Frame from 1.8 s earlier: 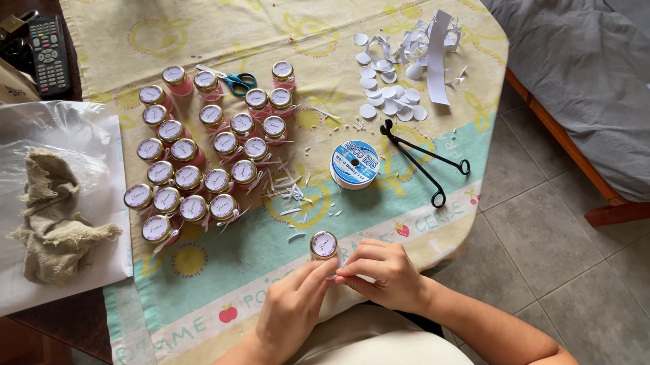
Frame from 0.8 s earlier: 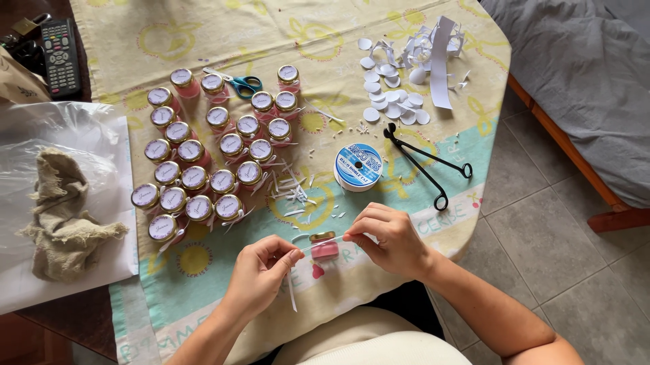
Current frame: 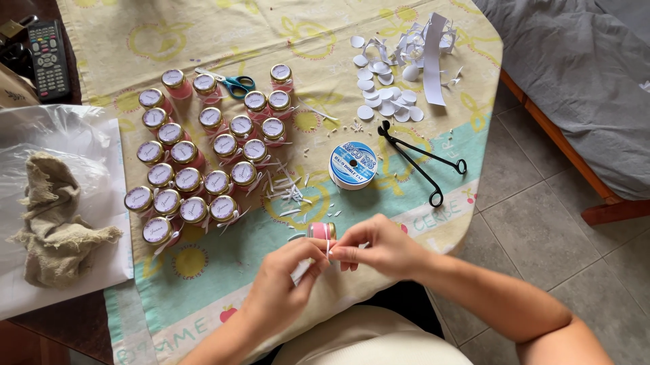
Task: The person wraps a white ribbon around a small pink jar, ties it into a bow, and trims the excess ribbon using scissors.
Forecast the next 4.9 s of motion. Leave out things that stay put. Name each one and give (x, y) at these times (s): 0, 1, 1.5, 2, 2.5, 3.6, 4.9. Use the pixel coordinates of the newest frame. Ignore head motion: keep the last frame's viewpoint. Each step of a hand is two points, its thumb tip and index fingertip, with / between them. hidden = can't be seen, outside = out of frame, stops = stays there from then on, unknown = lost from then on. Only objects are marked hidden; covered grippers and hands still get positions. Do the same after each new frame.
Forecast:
small pink jar with gold lid: (322, 234) (322, 241) (319, 236) (309, 234) (310, 223) (312, 229) (316, 228)
piece of white ribbon: (327, 246) (322, 237) (317, 238) (303, 230) (307, 241) (322, 224) (310, 220)
left hand: (326, 263)/(323, 269) (325, 246)/(315, 240) (290, 254)/(295, 260) (308, 260)/(306, 257) (301, 237)/(292, 236) (304, 222)/(303, 221) (311, 226)/(309, 215)
right hand: (334, 256)/(334, 262) (327, 231)/(331, 234) (337, 220)/(338, 223) (302, 199)/(306, 185) (307, 236)/(313, 212) (342, 222)/(352, 225) (311, 222)/(313, 221)

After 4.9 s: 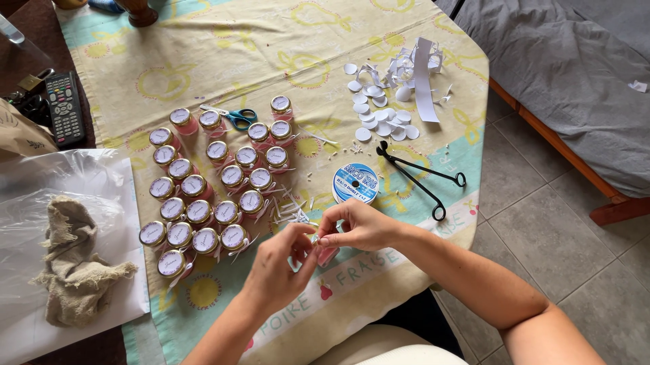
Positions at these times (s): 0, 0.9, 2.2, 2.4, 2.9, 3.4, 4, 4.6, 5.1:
left hand: (319, 249)/(316, 239) (311, 250)/(310, 252) (335, 273)/(317, 252) (324, 247)/(317, 241) (320, 248)/(327, 241) (320, 247)/(317, 242) (313, 243)/(316, 234) (309, 247)/(313, 226) (311, 253)/(307, 225)
right hand: (319, 245)/(320, 244) (319, 243)/(321, 247) (318, 245)/(324, 247) (317, 243)/(325, 245) (323, 242)/(327, 244) (320, 245)/(325, 243) (324, 245)/(330, 245) (338, 252)/(340, 239) (335, 253)/(309, 243)

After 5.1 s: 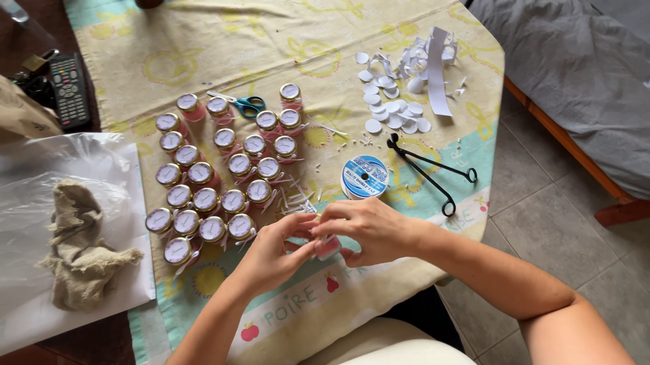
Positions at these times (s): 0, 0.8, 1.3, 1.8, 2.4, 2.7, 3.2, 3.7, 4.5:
small pink jar with gold lid: (325, 245) (311, 226) (309, 221) (306, 219) (307, 220) (329, 259) (339, 245) stops
piece of white ribbon: (325, 240) (311, 224) (309, 219) (309, 209) (309, 213) (333, 260) (344, 248) (334, 246) (338, 244)
left hand: (321, 246)/(317, 217) (323, 236)/(320, 223) (319, 229)/(313, 215) (314, 228)/(310, 214) (311, 227)/(309, 213) (328, 271)/(321, 250) (341, 258)/(334, 230) (315, 251)/(328, 238) (325, 256)/(335, 243)
right hand: (346, 247)/(320, 236) (308, 223)/(310, 225) (318, 216)/(320, 217) (313, 214)/(313, 194) (312, 239)/(327, 241) (367, 192)/(384, 208) (348, 247)/(342, 238) (356, 232)/(339, 229) (354, 242)/(342, 236)

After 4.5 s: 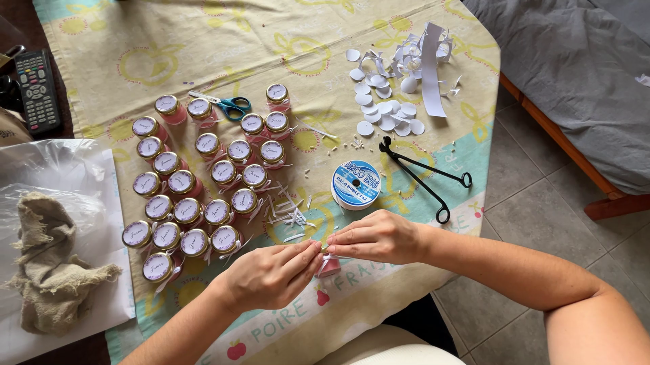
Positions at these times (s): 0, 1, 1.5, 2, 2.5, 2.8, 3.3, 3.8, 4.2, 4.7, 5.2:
small pink jar with gold lid: (326, 262) (326, 262) (317, 267) (307, 247) (303, 234) (304, 233) (304, 232) (294, 224) (298, 229) (298, 232) (302, 244)
piece of white ribbon: (325, 258) (323, 257) (316, 263) (311, 248) (302, 231) (306, 227) (306, 226) (300, 212) (303, 217) (297, 223) (304, 236)
black wick-trimmer scissors: (425, 178) (425, 178) (425, 178) (425, 178) (425, 178) (425, 178) (425, 178) (425, 178) (425, 178) (423, 167) (384, 245)
left hand: (312, 271)/(322, 257) (312, 273)/(317, 254) (297, 271)/(311, 253) (320, 263)/(314, 240) (317, 246)/(305, 220) (314, 238)/(305, 220) (311, 237)/(305, 222) (296, 229)/(290, 214) (298, 234)/(297, 219) (300, 239)/(297, 223) (310, 256)/(306, 232)
right hand: (343, 255)/(329, 250) (333, 259)/(339, 252) (326, 274)/(318, 249) (316, 251)/(304, 240) (304, 235)/(302, 228) (304, 232)/(305, 229) (307, 221)/(308, 225) (337, 200)/(346, 187) (448, 204)/(447, 176) (450, 188)/(446, 180) (423, 278)/(411, 228)

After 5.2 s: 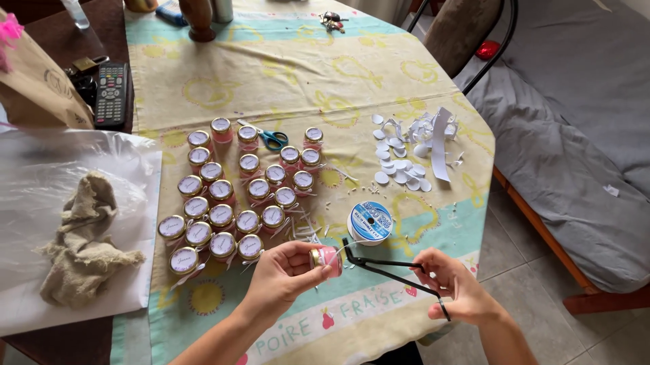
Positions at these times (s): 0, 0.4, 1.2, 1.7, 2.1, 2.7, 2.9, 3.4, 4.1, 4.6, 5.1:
small pink jar with gold lid: (325, 261) (319, 258) (318, 258) (327, 269) (334, 268) (336, 268) (336, 268) (339, 266) (340, 266) (346, 268) (351, 265)
piece of white ribbon: (329, 253) (323, 254) (322, 255) (334, 277) (331, 279) (333, 280) (333, 280) (333, 280) (333, 278) (338, 278) (329, 275)
black wick-trimmer scissors: (397, 274) (387, 280) (384, 280) (421, 228) stops
left hand: (331, 272)/(329, 252) (328, 268)/(322, 250) (329, 270)/(320, 248) (327, 285)/(325, 263) (319, 266)/(319, 250) (323, 284)/(321, 281) (320, 281)/(323, 280) (319, 278)/(320, 275) (324, 280)/(318, 264) (336, 277)/(334, 236) (336, 274)/(331, 231)
right hand: (425, 314)/(415, 269) (414, 319)/(411, 285) (410, 312)/(414, 302) (434, 256)/(447, 242) (418, 262)/(416, 254) (343, 281)/(345, 282) (344, 281)/(346, 283) (345, 282)/(348, 280) (338, 283)/(343, 285) (347, 268)/(341, 260) (356, 262)/(355, 245)

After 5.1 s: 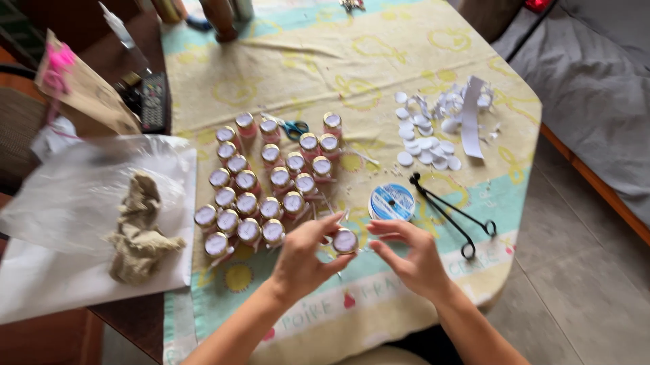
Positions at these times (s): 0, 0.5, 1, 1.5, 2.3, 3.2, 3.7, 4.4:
small pink jar with gold lid: (344, 242) (256, 126) (264, 137) stops
small pink jar with gold lid: (227, 137) (224, 132) (221, 127) (295, 183) (362, 264) stops
ribbon spool with blue label: (391, 205) (391, 205) (391, 205) (391, 205) (391, 205) (410, 199) (385, 237) (393, 209)
left hand: (351, 255)/(343, 213) (257, 149)/(259, 134) (240, 141)/(230, 134) (299, 184)/(299, 184) (358, 209)/(361, 205) (432, 176)/(426, 186) (385, 217)/(387, 222) (314, 170)/(329, 163)
right hand: (369, 242)/(368, 226) (381, 241)/(377, 230) (382, 241)/(378, 233) (461, 215)/(455, 212) (440, 217)/(437, 219) (430, 212)/(436, 208) (409, 249)/(389, 225) (388, 217)/(391, 200)

